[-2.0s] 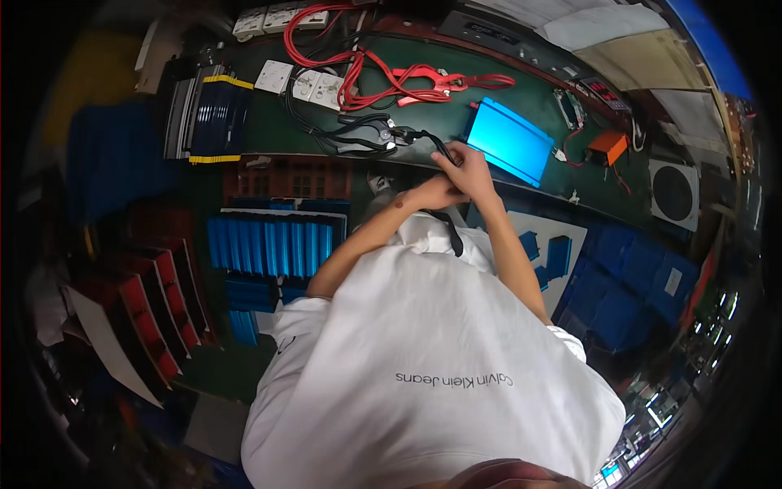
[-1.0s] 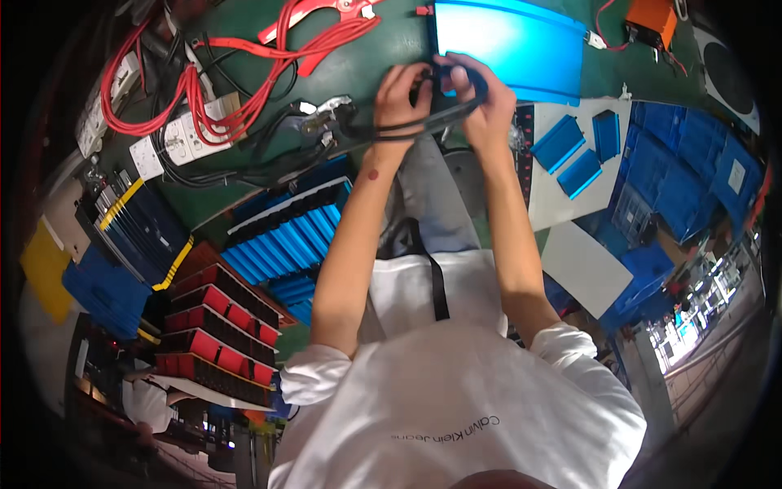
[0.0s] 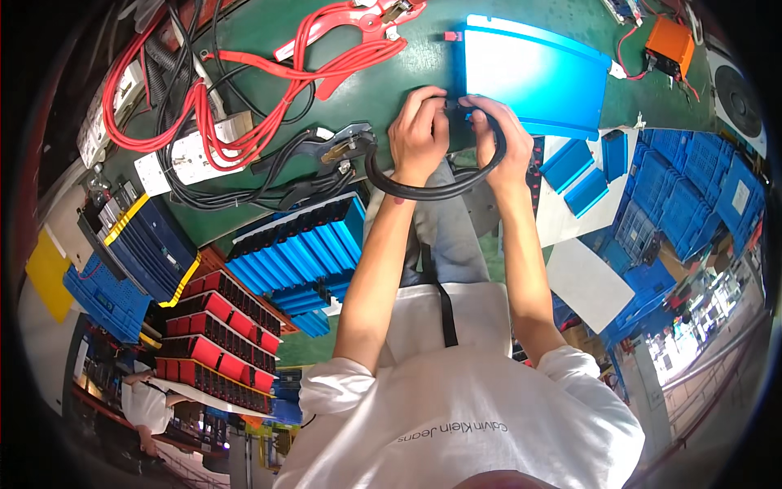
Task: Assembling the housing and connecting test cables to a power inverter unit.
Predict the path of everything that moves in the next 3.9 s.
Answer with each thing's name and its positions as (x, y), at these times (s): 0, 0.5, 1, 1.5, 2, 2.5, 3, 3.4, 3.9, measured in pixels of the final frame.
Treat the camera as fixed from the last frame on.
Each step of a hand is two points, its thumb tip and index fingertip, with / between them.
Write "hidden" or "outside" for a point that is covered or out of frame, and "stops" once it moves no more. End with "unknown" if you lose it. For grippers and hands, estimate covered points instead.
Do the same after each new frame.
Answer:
black test cable: (442, 192) (436, 192) (453, 177) (462, 163) (466, 159) (473, 93) (482, 86) (476, 77) (470, 64)
left hand: (438, 107)/(442, 102) (440, 98)/(443, 100) (450, 87)/(448, 103) (453, 94)/(452, 89) (466, 96)/(465, 94) (471, 89)/(468, 87) (485, 83)/(477, 80) (474, 86)/(465, 77) (473, 78)/(464, 75)
right hand: (475, 110)/(473, 97) (468, 124)/(465, 103) (474, 120)/(469, 97) (476, 113)/(474, 97) (479, 109)/(481, 94) (487, 96)/(486, 79) (500, 90)/(498, 72) (486, 84)/(485, 68) (490, 87)/(483, 71)

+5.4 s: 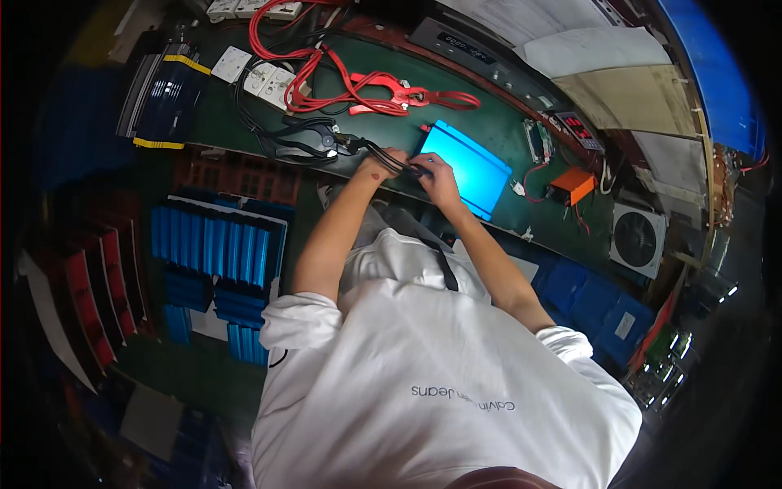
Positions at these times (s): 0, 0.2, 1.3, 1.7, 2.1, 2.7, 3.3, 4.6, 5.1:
red test cable: (458, 99) (458, 99) (476, 91) (466, 94) (471, 78) (469, 98) (463, 96) (451, 80) (448, 94)
left hand: (410, 166)/(403, 161) (408, 162)/(400, 157) (393, 162)/(394, 156) (364, 200)/(362, 199) (366, 224)/(362, 227) (404, 141)/(411, 128) (403, 147)/(410, 139) (388, 166)/(394, 164) (421, 121)/(420, 122)
right hand: (417, 171)/(414, 160) (417, 171)/(411, 158) (477, 100)/(485, 99) (476, 111)/(478, 111) (467, 102)/(460, 103) (443, 132)/(441, 126) (437, 131)/(436, 126) (428, 125)/(432, 124) (432, 131)/(433, 129)

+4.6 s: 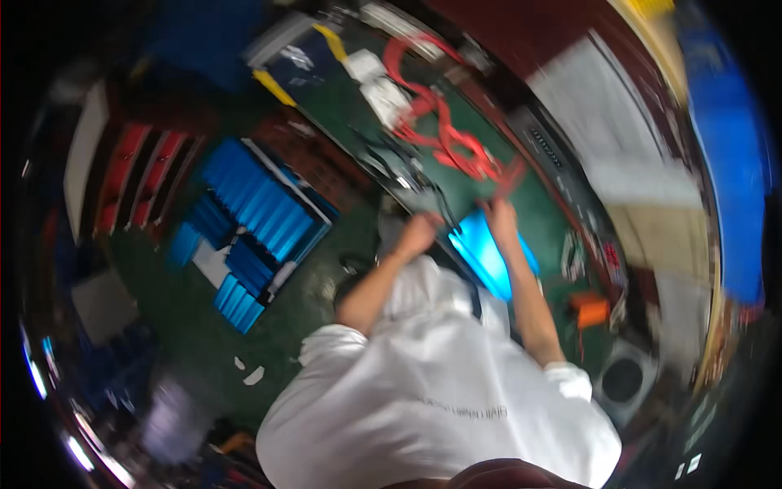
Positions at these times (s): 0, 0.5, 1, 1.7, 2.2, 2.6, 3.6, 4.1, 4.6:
red test cable: (516, 171) (511, 182) (510, 183) (510, 180) (513, 181) (518, 185) (522, 199) stops
left hand: (434, 223)/(440, 223) (478, 197)/(477, 198) (478, 202)/(481, 196) (476, 200)/(479, 188) (470, 202)/(478, 196) (480, 200)/(476, 202) (477, 212)/(480, 210) stops

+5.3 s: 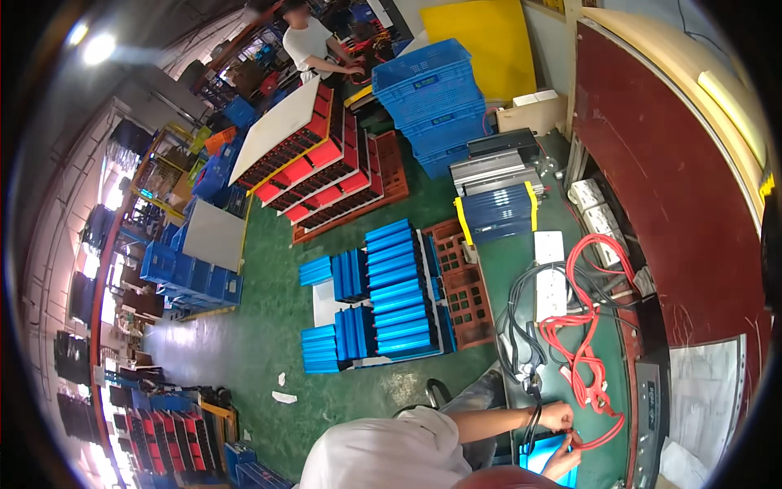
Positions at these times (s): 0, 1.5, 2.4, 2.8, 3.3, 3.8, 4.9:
right hand: (569, 435)/(574, 434) (569, 434)/(573, 432) (566, 428)/(569, 425) (549, 443)/(567, 440) (562, 427)/(568, 426) stops

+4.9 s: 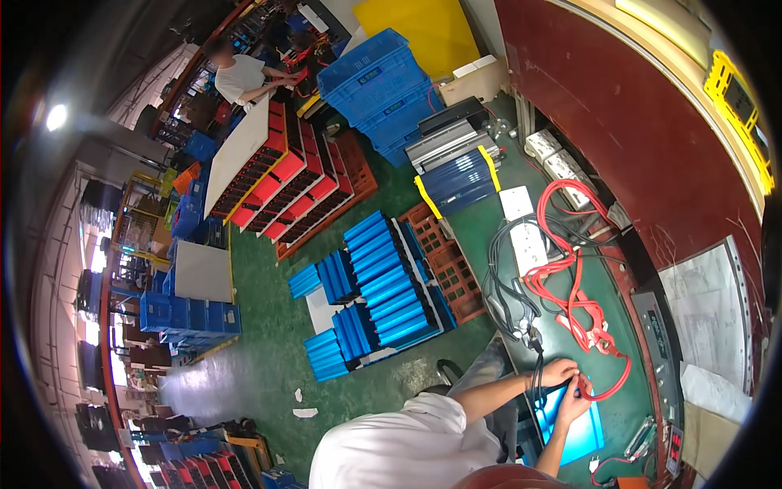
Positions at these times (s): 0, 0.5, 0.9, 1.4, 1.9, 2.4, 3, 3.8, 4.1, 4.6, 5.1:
red test cable: (621, 383) (620, 383) (621, 382) (621, 384) (625, 392) (626, 401) (613, 383) stops
left hand: (577, 371)/(574, 371) (577, 370)/(571, 376) (577, 370)/(572, 376) (502, 385)/(502, 385) (458, 403)/(460, 394) (465, 401)/(464, 398) (442, 396)/(451, 395) (412, 351)/(418, 353) (470, 356)/(473, 358) (472, 349)/(475, 349) (445, 352)/(444, 356)
right hand: (576, 377)/(581, 376) (577, 376)/(581, 375) (577, 376)/(581, 375) (576, 379)/(581, 377) (578, 386)/(584, 383) (580, 392)/(589, 389) (555, 401)/(574, 392) (590, 461)/(604, 462) (577, 464)/(593, 465) (581, 464)/(590, 464) (481, 431)/(474, 421)

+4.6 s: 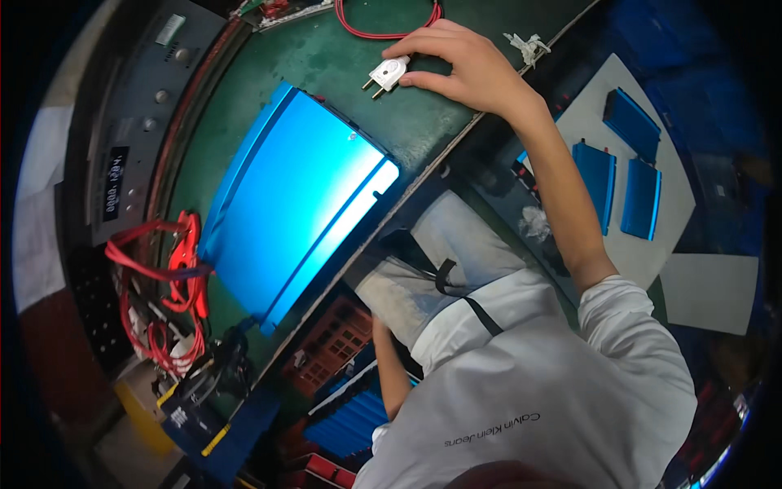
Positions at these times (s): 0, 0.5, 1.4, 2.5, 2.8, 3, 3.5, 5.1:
white plug with red wire: (389, 73) (368, 81) (368, 81) (382, 110) (379, 132) (380, 143) (367, 146) (381, 148)
black plug with red wire: outside outside outside outside outside outside outside (306, 94)
left hand: (387, 317)/(391, 308) (410, 341)/(418, 338) (390, 300)/(394, 294) (291, 249)/(265, 218) (297, 233)/(256, 186) (298, 237)/(253, 190) (302, 236)/(256, 187) (321, 235)/(266, 191)
right hand: (407, 74)/(388, 52) (502, 248)/(494, 261) (480, 194)/(472, 190) (402, 110)/(375, 94) (400, 142)/(373, 127) (398, 146)/(373, 132) (376, 136)/(343, 123) (324, 104)/(306, 97)

